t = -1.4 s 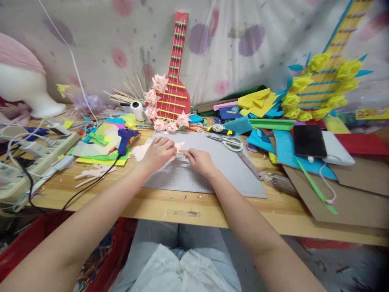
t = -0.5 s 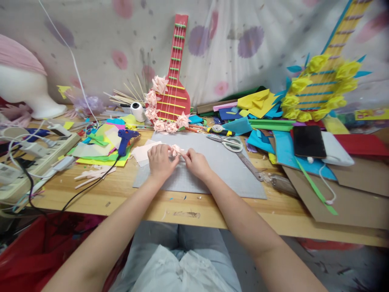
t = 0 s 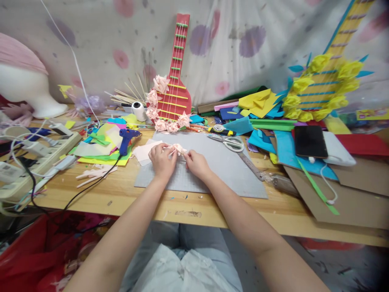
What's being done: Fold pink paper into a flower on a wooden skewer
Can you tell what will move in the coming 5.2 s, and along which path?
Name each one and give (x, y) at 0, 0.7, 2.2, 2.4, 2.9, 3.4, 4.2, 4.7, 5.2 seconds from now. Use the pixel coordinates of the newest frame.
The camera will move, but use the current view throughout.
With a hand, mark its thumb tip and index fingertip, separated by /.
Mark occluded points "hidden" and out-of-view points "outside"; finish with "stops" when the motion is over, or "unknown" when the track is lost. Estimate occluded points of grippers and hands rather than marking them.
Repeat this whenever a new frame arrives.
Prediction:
wooden skewer: (182, 153) (181, 154) (178, 153) (178, 153) (179, 154) (179, 155) (191, 142) stops
left hand: (175, 152)/(175, 150) (175, 153)/(175, 151) (174, 153)/(175, 152) (174, 153)/(175, 152) (175, 152)/(174, 152) (173, 152)/(172, 153) (169, 151)/(171, 149) (165, 150)/(167, 139) (186, 160)/(187, 157)
right hand: (184, 155)/(185, 159) (184, 155)/(184, 154) (181, 157)/(181, 153) (180, 158)/(181, 154) (181, 158)/(182, 153) (180, 161)/(183, 159) (192, 150)/(196, 154) (194, 149)/(193, 152) (190, 146)/(192, 148)

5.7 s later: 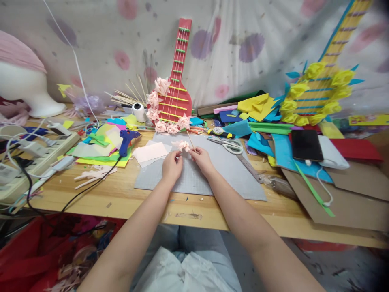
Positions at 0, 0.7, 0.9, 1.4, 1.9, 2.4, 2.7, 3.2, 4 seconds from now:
pink paper flower: (184, 147) (183, 148) (182, 147) (179, 145) (178, 147) (177, 146) (175, 146) stops
wooden skewer: (190, 141) (184, 150) (184, 151) (183, 152) (183, 153) (181, 154) stops
left hand: (180, 157)/(181, 152) (181, 149)/(179, 151) (181, 151)/(179, 152) (179, 153)/(178, 151) (179, 152)/(179, 148) (177, 151)/(175, 152) (175, 148)/(173, 151) stops
right hand: (188, 150)/(189, 153) (185, 158)/(184, 159) (186, 157)/(185, 158) (183, 155)/(186, 156) (185, 155)/(187, 157) (183, 157)/(185, 162) (182, 156)/(183, 156) stops

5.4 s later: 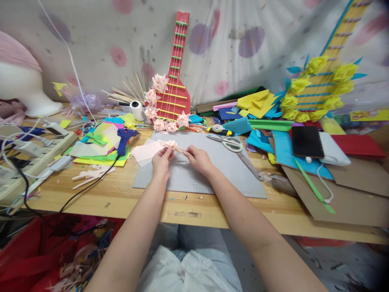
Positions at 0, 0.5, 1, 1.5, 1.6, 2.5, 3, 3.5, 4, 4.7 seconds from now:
pink paper flower: (171, 145) (171, 145) (171, 145) (170, 144) (170, 144) (171, 143) (170, 143) (162, 144) (187, 144) (187, 145)
left hand: (173, 147)/(170, 148) (170, 145)/(169, 148) (170, 144)/(170, 148) (174, 147)/(170, 148) (171, 145)/(170, 147) (171, 144)/(170, 145) (169, 144)/(168, 145) (160, 143)/(159, 144) (173, 147)/(173, 147) (181, 154)/(181, 151)
right hand: (184, 153)/(185, 155) (184, 153)/(185, 156) (184, 154)/(184, 156) (183, 153)/(184, 156) (183, 153)/(184, 156) (182, 153)/(184, 154) (179, 160)/(180, 158) (187, 154)/(186, 154) stops

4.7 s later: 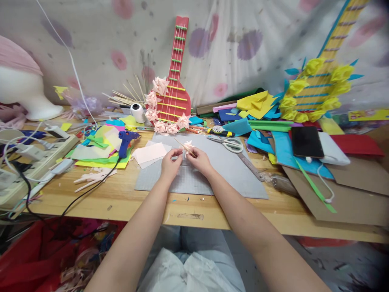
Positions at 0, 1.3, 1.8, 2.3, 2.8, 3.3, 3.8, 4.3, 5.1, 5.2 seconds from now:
pink paper flower: (188, 147) (185, 150) (182, 144) (182, 143) (180, 146) (182, 146) (184, 143) (186, 141) (183, 143) (182, 143)
wooden skewer: (184, 147) (176, 153) (181, 149) (186, 147) (186, 146) (188, 145) (189, 140) (189, 144) (186, 148) (184, 148)
left hand: (182, 155)/(182, 152) (179, 146)/(177, 150) (174, 149)/(172, 151) (178, 151)/(176, 151) (180, 154)/(180, 151) (183, 155)/(183, 152) (186, 155)/(186, 152) (180, 151)/(180, 149) stops
right hand: (188, 155)/(190, 158) (186, 159)/(185, 161) (187, 156)/(186, 155) (190, 152)/(188, 151) (191, 151)/(190, 151) (192, 151)/(191, 153) (195, 149)/(195, 151) (193, 151)/(192, 150) (190, 154)/(188, 152) (188, 153)/(188, 152)

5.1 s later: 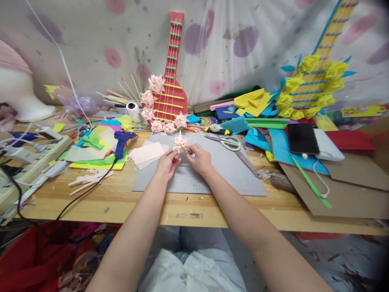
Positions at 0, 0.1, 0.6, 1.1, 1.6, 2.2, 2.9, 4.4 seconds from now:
pink paper flower: (181, 142) (179, 142) (175, 142) (175, 143) (172, 142) (171, 143) (170, 145) (170, 146)
wooden skewer: (184, 148) (182, 148) (175, 150) (179, 151) stops
left hand: (178, 151)/(178, 149) (177, 151)/(177, 149) (175, 152)/(173, 150) (176, 150)/(176, 148) (173, 148)/(172, 149) stops
right hand: (188, 153)/(186, 151) (186, 153)/(186, 151) (182, 153)/(185, 156) (184, 152)/(188, 157) (181, 155)/(183, 156) (180, 156)/(181, 164) (181, 157)/(181, 164) (184, 156)/(185, 162)

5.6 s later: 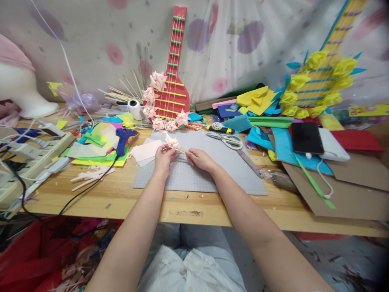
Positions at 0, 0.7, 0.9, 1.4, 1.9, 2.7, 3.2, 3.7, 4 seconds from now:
left hand: (176, 148)/(170, 146) (176, 149)/(169, 145) (175, 149)/(167, 145) (172, 149)/(161, 148) stops

